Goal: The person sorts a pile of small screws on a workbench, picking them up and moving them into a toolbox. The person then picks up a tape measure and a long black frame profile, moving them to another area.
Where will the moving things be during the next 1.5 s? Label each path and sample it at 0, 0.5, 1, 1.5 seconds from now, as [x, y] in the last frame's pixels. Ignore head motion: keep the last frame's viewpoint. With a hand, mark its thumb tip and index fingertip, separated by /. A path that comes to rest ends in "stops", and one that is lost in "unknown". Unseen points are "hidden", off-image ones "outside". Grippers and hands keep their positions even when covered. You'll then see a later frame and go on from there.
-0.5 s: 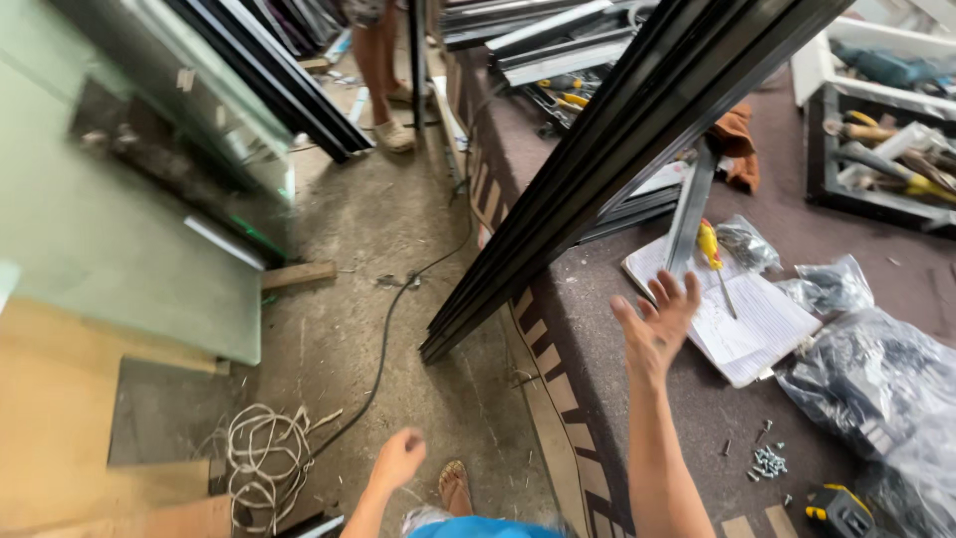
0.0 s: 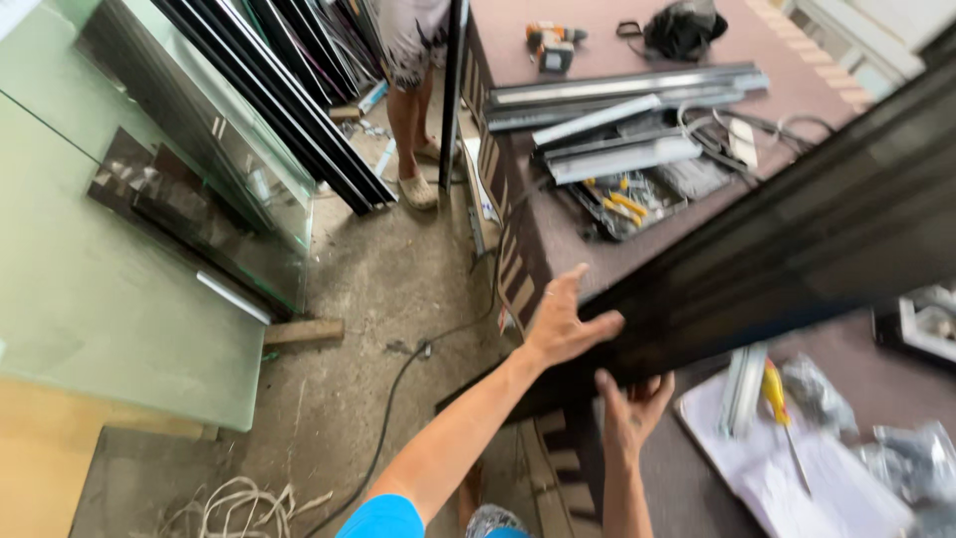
bundle of long black frame profiles: [732, 269] [643, 290] [304, 122] outside
left hand: [615, 321]/[580, 265] [571, 318]/[576, 295] [329, 249]/[315, 242] [158, 276]/[147, 287]
right hand: [601, 376]/[663, 354] [585, 351]/[606, 338] [384, 252]/[381, 233] [177, 240]/[160, 255]

